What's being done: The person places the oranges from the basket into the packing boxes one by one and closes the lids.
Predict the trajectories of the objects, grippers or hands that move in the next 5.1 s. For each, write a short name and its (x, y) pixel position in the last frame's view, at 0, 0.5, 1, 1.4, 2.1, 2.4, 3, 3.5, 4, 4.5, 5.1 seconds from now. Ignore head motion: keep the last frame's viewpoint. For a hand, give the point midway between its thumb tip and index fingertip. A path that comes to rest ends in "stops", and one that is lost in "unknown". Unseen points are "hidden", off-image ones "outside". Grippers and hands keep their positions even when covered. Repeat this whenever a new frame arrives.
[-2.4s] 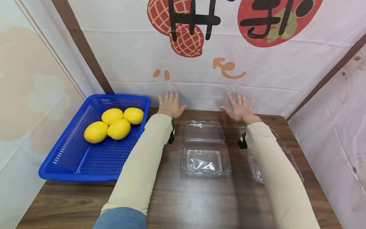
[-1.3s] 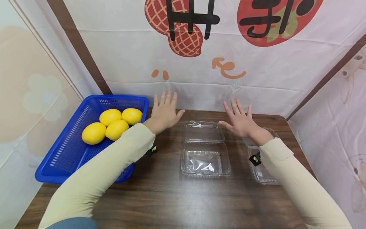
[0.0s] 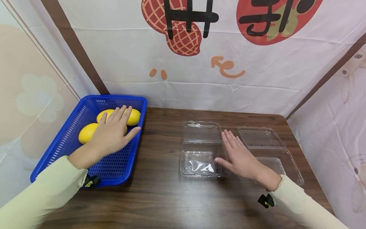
yellow lemon-like citrus fruit: (89, 134) (89, 134) (89, 134) (89, 134) (94, 133) (95, 132) (97, 132) stops
left hand: (129, 118) (104, 119) (86, 116) (86, 115) (89, 126) (88, 131) (90, 132) (92, 132) (93, 134) stops
right hand: (211, 146) (210, 156) (209, 159) (209, 160) stops

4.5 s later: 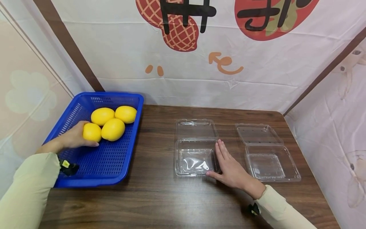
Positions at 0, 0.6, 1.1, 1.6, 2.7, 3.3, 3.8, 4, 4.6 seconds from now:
yellow lemon-like citrus fruit: (92, 133) (91, 134) (89, 129) (92, 127) (104, 122) (112, 122) (121, 121) (124, 121) (133, 122)
left hand: (87, 133) (85, 133) (85, 129) (88, 127) (101, 122) (109, 121) (118, 121) (121, 121) (130, 121)

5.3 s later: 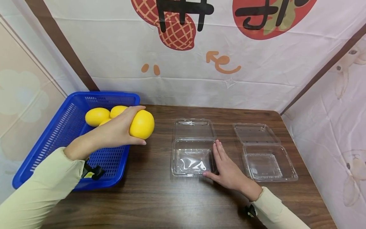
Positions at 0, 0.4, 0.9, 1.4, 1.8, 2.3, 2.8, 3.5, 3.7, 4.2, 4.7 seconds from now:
yellow lemon-like citrus fruit: (142, 125) (151, 128) (162, 130) (174, 134) (181, 138) (190, 142) (196, 146) (201, 150) (202, 152) (203, 154) (203, 155)
left hand: (139, 124) (148, 128) (159, 130) (169, 134) (177, 139) (186, 142) (191, 145) (196, 151) (196, 153) stops

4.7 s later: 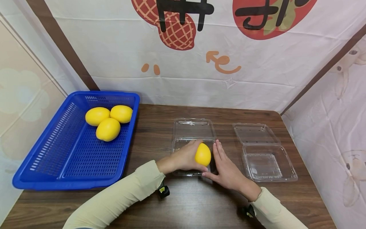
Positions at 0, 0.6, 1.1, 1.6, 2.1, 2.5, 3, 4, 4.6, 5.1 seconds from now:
left hand: (198, 154) (200, 157) (200, 151) (198, 150) (200, 151) (201, 151) (201, 151) (200, 150) (199, 147) (199, 146)

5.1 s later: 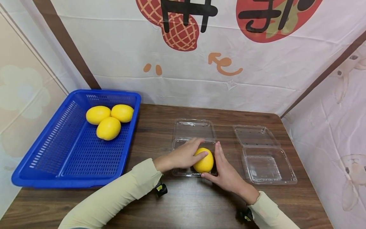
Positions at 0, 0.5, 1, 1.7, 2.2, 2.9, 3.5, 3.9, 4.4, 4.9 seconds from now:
left hand: (200, 147) (200, 147) (198, 146) (196, 144) (193, 141) (185, 136) unknown

